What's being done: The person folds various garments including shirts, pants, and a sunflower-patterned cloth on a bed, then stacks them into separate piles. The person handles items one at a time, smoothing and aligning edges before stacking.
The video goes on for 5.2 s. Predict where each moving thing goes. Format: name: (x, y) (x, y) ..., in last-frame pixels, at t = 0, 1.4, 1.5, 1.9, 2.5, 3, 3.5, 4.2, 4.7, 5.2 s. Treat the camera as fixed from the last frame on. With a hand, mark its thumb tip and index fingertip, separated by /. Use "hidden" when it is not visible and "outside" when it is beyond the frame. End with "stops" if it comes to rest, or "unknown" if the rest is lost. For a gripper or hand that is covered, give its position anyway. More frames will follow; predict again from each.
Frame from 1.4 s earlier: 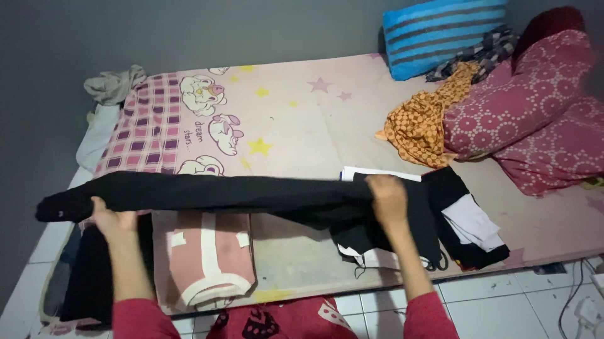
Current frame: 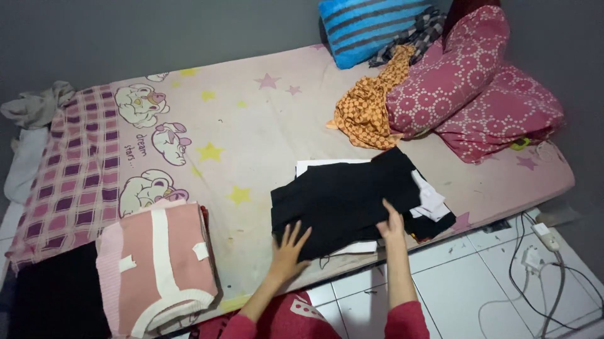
black pants: (342, 205) (330, 225) (330, 225) (330, 227) (328, 210) (319, 218) (346, 219) (365, 172) (355, 201) (350, 199)
left hand: (311, 259)/(312, 227) (277, 213)/(276, 211) (270, 211)/(269, 213) (262, 189)/(263, 194) (273, 166)/(269, 152) (273, 160)/(275, 146) (322, 196)/(304, 200) (334, 133)/(353, 141) (334, 185)/(322, 166) (342, 231)/(328, 197)
right hand: (385, 204)/(389, 211) (316, 280)/(301, 268) (315, 282)/(300, 270) (316, 282)/(301, 274) (321, 261)/(313, 246) (331, 248)/(329, 240) (358, 244)/(354, 249) (392, 218)/(383, 216) (368, 232)/(370, 239) (334, 220)/(336, 203)

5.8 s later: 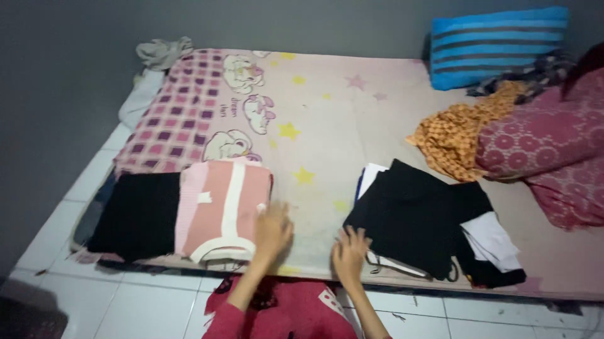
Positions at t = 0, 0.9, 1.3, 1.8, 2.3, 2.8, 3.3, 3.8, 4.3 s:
pink cardigan with white trim: (229, 209) (209, 203) (212, 204) (216, 205) (192, 203) (273, 170) (323, 174) (306, 138) (306, 138)
light pink knit garment: (189, 207) (233, 176) (245, 181) (245, 175) (189, 175) (236, 188) (288, 172) (283, 156) (283, 156)
dark shorts with grey waistband: hidden hidden hidden hidden (195, 182) (195, 182) (195, 182) (205, 202) (280, 164)
folded stack with pink floral cloth: hidden (245, 185) (245, 185) (245, 185) (245, 185) (245, 185) (245, 185) (245, 185) (225, 206)
left hand: (289, 223)/(286, 207) (212, 215)/(198, 198) (220, 215)/(202, 199) (209, 218)/(204, 201) (202, 231)/(200, 219) (203, 214)/(189, 215) (220, 220)/(195, 218) (207, 220)/(197, 218) (212, 221)/(200, 217)
right hand: (336, 243)/(339, 231) (206, 224)/(226, 208) (219, 212)/(249, 197) (216, 205)/(232, 195) (201, 223)/(199, 198) (289, 157)/(299, 145) (326, 187)/(333, 173) (217, 208)/(232, 199) (306, 167)/(311, 164)

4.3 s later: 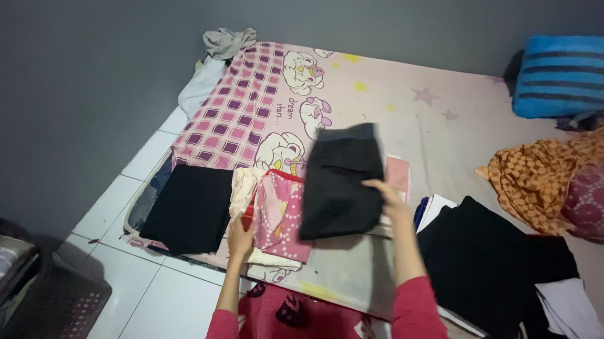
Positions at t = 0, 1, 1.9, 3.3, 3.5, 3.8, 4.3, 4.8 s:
dark shorts with grey waistband: (342, 184) (376, 196) stops
folded stack with pink floral cloth: (276, 217) (273, 212) (283, 148) stops
folded black garments: (189, 208) (189, 208) (189, 208) (281, 242) (275, 220) (221, 153) (220, 175) (262, 166)
left hand: (254, 221)/(242, 214) (253, 212)/(249, 215) (262, 178)/(251, 170) (253, 234)/(256, 232) (251, 225)/(247, 216) (202, 164)/(188, 154) (252, 195)/(248, 183) (428, 250)/(436, 229)
right hand: (361, 184)/(365, 180) (285, 215)/(301, 206) (286, 174)/(286, 156) (310, 247)/(310, 241) (306, 223)/(312, 209) (314, 148)/(315, 135) (327, 195)/(325, 188) (464, 251)/(462, 240)

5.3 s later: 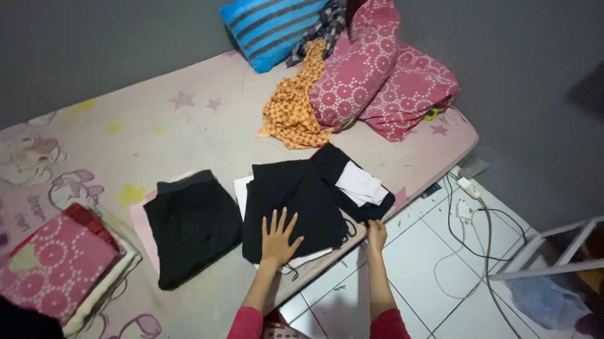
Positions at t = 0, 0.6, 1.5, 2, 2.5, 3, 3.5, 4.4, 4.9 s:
bundle of white and black socks: (357, 184) (358, 181) (351, 185) (346, 176) (288, 101) (286, 189) (285, 203) stops
red sunflower-patterned cloth: hidden hidden (382, 194) (382, 194) (382, 194) (382, 194) (357, 193) (183, 278) hidden
left hand: (303, 238)/(297, 214) (304, 236)/(297, 213) (304, 239)/(298, 215) (304, 237)/(297, 213) (292, 225)/(292, 212) (308, 215)/(299, 197) (310, 222)/(303, 202) (267, 226)/(235, 204) outside/(158, 329)
right hand: (370, 218)/(376, 219) (373, 190)/(391, 199) (363, 197)/(374, 187) (360, 181)/(367, 176) (302, 120)/(321, 108) (304, 219)/(312, 211) (368, 197)/(383, 200) (263, 213)/(259, 193) (137, 290)/(140, 263)

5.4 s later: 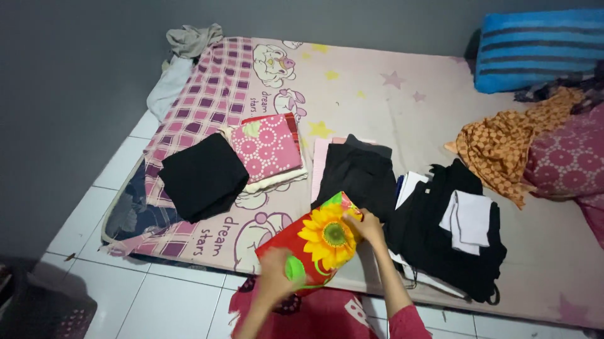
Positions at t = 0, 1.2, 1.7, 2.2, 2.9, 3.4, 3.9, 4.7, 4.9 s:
red sunflower-patterned cloth: (311, 245) (291, 238) (286, 235) (285, 213) (291, 239) (288, 241) (266, 240) (261, 150) (262, 151)
left hand: (312, 278)/(293, 252) (256, 192)/(247, 189) (257, 219)/(247, 213) (244, 208)/(243, 199) (254, 223)/(247, 225) (301, 245)/(295, 224) (260, 235)/(244, 229) (262, 157)/(255, 145) (267, 169)/(266, 155)
right hand: (344, 214)/(356, 214) (338, 184)/(341, 178) (318, 226)/(330, 213) (334, 200)/(332, 194) (330, 219)/(338, 220) (320, 230)/(330, 221) (260, 256)/(255, 248) (264, 164)/(265, 150) (267, 176)/(266, 162)

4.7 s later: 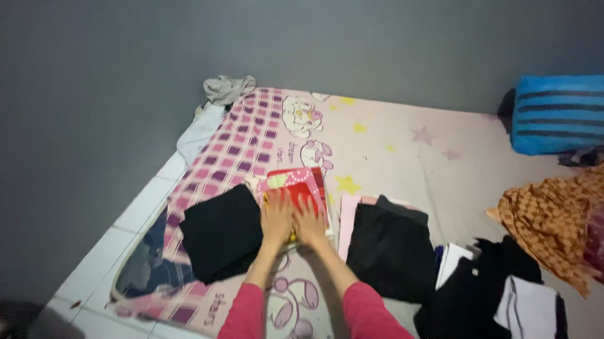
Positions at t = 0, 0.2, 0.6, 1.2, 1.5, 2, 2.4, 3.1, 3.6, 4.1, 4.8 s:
pink cardigan with white trim: (368, 200) (368, 200) (368, 200) (368, 200) (368, 200) (368, 200) (368, 200) (380, 241) (378, 235) (381, 236) (384, 233)
dark shorts with grey waistband: (390, 250) (390, 250) (390, 250) (393, 248) (383, 252) (356, 326) (350, 323) (298, 306) (286, 300) stops
left hand: (290, 210)/(284, 197) (295, 222)/(293, 207) (292, 216)/(288, 201) (359, 258)/(340, 250) (343, 262)/(336, 260) (337, 292)/(317, 284) (326, 293)/(308, 292) (298, 274)/(283, 255) (362, 253)/(365, 256) (361, 264)/(352, 251) (363, 247)/(367, 248)
right hand: (293, 219)/(295, 203) (293, 230)/(293, 214) (295, 248)/(297, 223) (398, 305)/(389, 269) (393, 306)/(386, 276) (381, 322)/(387, 317) (376, 299)/(384, 296) (382, 298)/(383, 267) (388, 260)/(384, 257) (411, 239)/(413, 242) (399, 241)/(403, 232)

